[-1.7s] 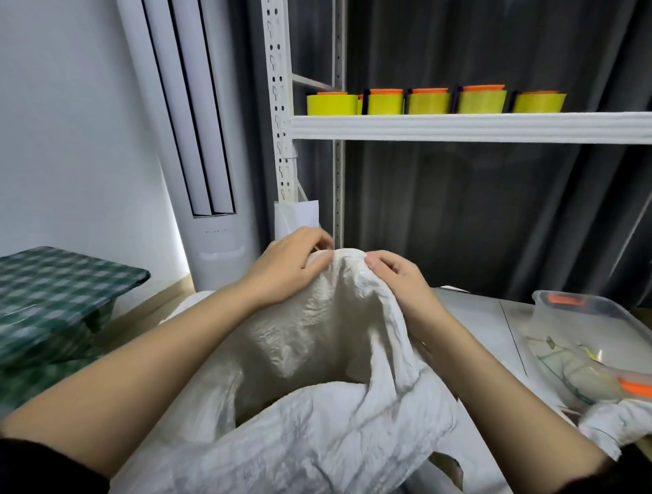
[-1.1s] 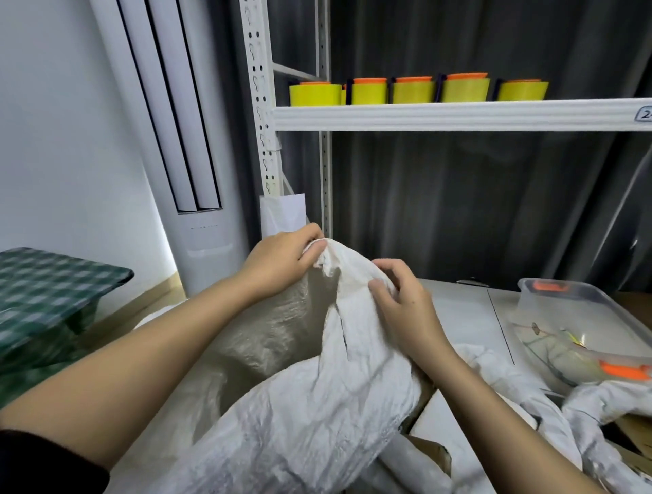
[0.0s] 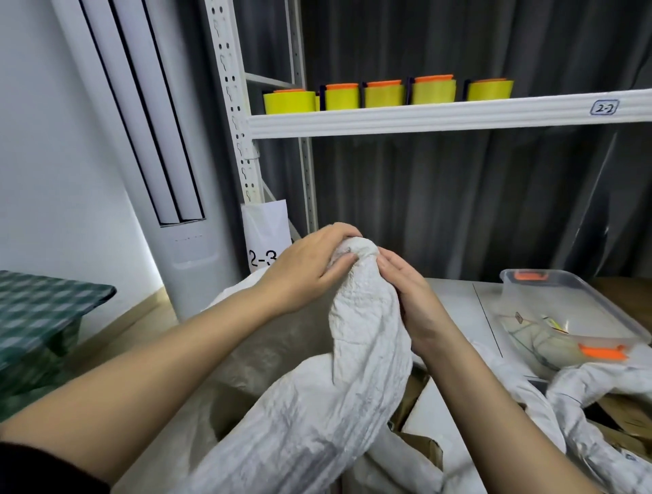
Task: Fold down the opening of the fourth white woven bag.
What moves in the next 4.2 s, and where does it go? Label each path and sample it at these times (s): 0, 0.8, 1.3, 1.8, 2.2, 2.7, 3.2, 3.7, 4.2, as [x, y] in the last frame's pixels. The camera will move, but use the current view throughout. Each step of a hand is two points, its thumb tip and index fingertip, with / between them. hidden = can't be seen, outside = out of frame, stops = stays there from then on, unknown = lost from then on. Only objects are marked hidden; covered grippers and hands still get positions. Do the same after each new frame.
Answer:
white woven bag with red and blue print: [295, 392] [278, 391] [267, 399] [252, 383] [242, 378] [249, 358] [248, 362] [251, 374] [255, 383]
left hand: [355, 251]/[357, 238] [394, 285]/[378, 230] [293, 254]/[296, 225] [287, 233]/[283, 223] [273, 255]/[267, 234] [260, 227]/[280, 207] [279, 234]/[285, 226] [285, 255]/[287, 253] [264, 264]/[267, 246]
right hand: [374, 254]/[357, 248] [388, 236]/[382, 218] [352, 210]/[358, 184] [341, 232]/[339, 225] [313, 261]/[302, 226] [327, 219]/[307, 200] [307, 235]/[292, 225] [308, 246]/[299, 240] [307, 269]/[311, 268]

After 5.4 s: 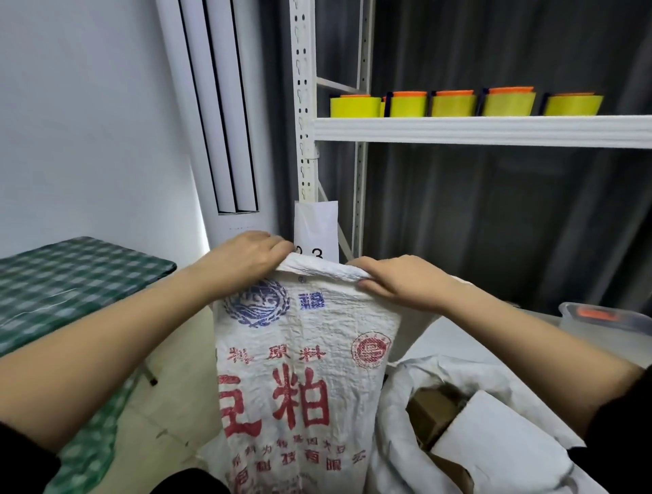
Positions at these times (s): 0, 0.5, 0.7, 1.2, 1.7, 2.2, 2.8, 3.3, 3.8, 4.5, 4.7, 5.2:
white woven bag with red and blue print: [301, 372] [307, 377] [307, 381] [314, 376] [319, 379] [319, 376] [314, 384] [310, 384] [302, 395] [314, 424] [316, 424] [318, 430]
left hand: [263, 266]/[281, 254] [302, 267]/[301, 264] [308, 273]/[315, 268] [283, 278]/[294, 261] [303, 280]/[303, 275] [292, 293]/[286, 278] [284, 305]/[286, 296] [265, 310]/[260, 284] [261, 307]/[273, 287] [270, 336]/[259, 313] [251, 324]/[251, 330] [258, 332]/[245, 306]
right hand: [356, 278]/[344, 261] [373, 277]/[359, 255] [326, 274]/[319, 272] [368, 278]/[338, 259] [315, 282]/[316, 283] [335, 292]/[331, 282] [351, 296]/[344, 286] [300, 301]/[304, 292] [285, 326]/[282, 303] [274, 304]/[265, 306] [270, 308]/[263, 292] [265, 321]/[267, 327]

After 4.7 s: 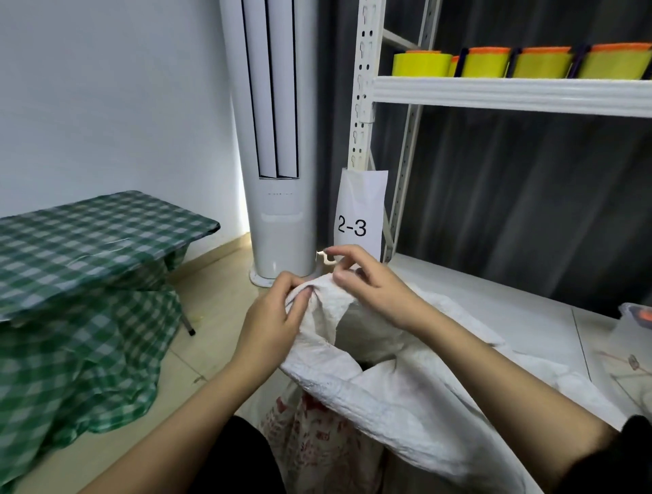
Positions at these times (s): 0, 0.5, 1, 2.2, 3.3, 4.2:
white woven bag with red and blue print: [372, 392] [372, 399] [369, 401] [343, 420] [358, 415] [359, 406]
left hand: [308, 286]/[307, 293] [316, 296]/[302, 268] [299, 287]/[297, 296] [311, 283]/[304, 283] [359, 289]/[346, 282] [364, 273]/[357, 281]
right hand: [331, 272]/[322, 256] [322, 286]/[324, 292] [336, 287]/[332, 288] [345, 312]/[347, 291] [367, 295]/[365, 290] [405, 307]/[405, 309]

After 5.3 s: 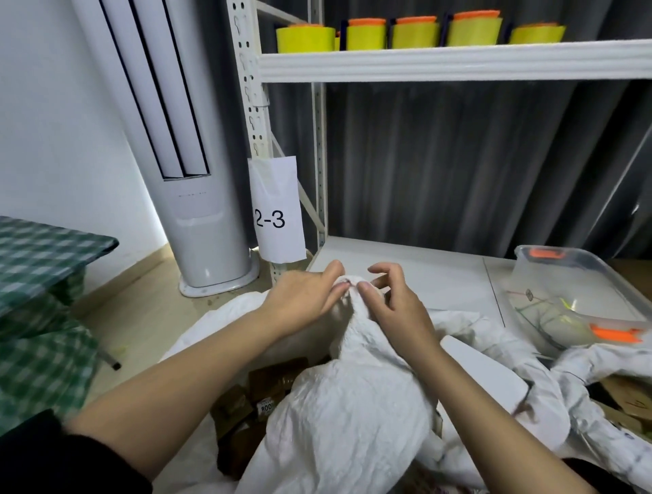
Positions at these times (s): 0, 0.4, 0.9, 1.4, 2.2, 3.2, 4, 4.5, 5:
white woven bag with red and blue print: [311, 397] [310, 390] [307, 376] [315, 376] [307, 382] [272, 380] [264, 370] [267, 374] [267, 378]
left hand: [351, 284]/[337, 269] [362, 265]/[360, 267] [355, 239]/[333, 243] [378, 284]/[374, 261] [400, 284]/[384, 249] [274, 249]/[286, 235] [258, 247]/[266, 237] [279, 250]/[294, 230] [288, 276]/[286, 249]
right hand: [360, 282]/[368, 274] [383, 279]/[381, 292] [385, 283]/[401, 254] [392, 284]/[384, 265] [400, 258]/[396, 257] [371, 271]/[363, 240] [344, 252]/[325, 232] [335, 261]/[325, 245] [352, 267]/[356, 267]

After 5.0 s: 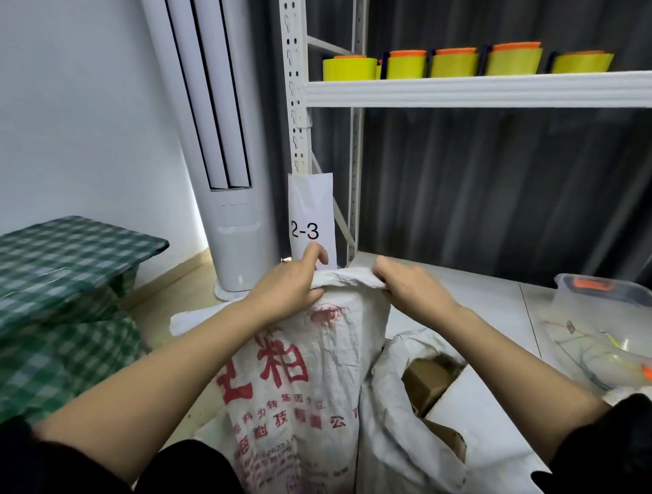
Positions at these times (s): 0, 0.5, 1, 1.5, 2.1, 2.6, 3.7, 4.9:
white woven bag with red and blue print: [295, 377] [295, 382] [294, 380] [299, 380] [293, 397] [298, 389] [274, 387] [262, 413]
left hand: [320, 284]/[320, 259] [324, 291]/[328, 275] [329, 299]/[325, 282] [326, 295]/[327, 289] [305, 317]/[315, 288] [289, 323]/[280, 301] [238, 319]/[229, 302] [194, 357]/[202, 369]
right hand: [381, 280]/[385, 280] [370, 297]/[373, 273] [354, 293]/[341, 287] [392, 312]/[353, 272] [337, 309]/[335, 301] [318, 319]/[316, 289] [281, 327]/[271, 309] [215, 335]/[219, 338]

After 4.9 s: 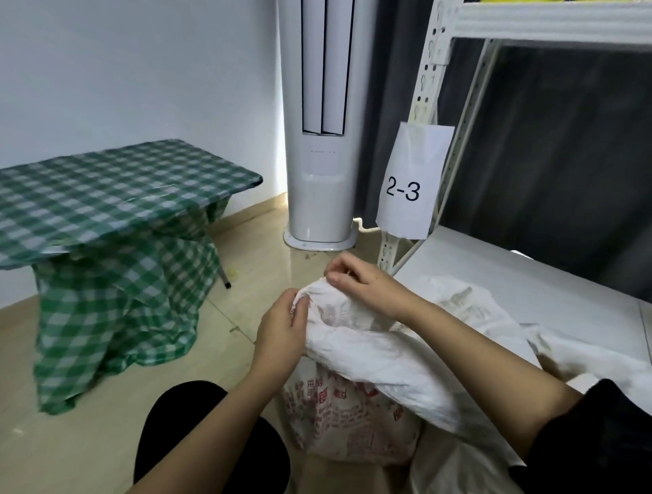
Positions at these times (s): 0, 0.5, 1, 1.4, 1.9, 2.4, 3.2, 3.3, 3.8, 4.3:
white woven bag with red and blue print: [367, 367] [361, 364] [358, 362] [355, 363] [355, 372] [353, 377] [355, 378] [356, 376] [366, 373] [361, 367]
left hand: [304, 294]/[311, 307] [329, 299]/[313, 264] [309, 291]/[307, 275] [301, 277]/[298, 282] [331, 296]/[318, 277] [312, 285]/[316, 298] [323, 267]/[313, 290] [330, 270]/[321, 270] [360, 280]/[344, 287] [373, 281]/[359, 276]
right hand: [327, 277]/[329, 281] [312, 280]/[322, 272] [325, 276]/[330, 276] [330, 287]/[330, 265] [326, 265]/[329, 274] [350, 282]/[343, 279] [373, 282]/[364, 281] [371, 278]/[362, 280] [388, 300]/[390, 282] [378, 288]/[387, 262]

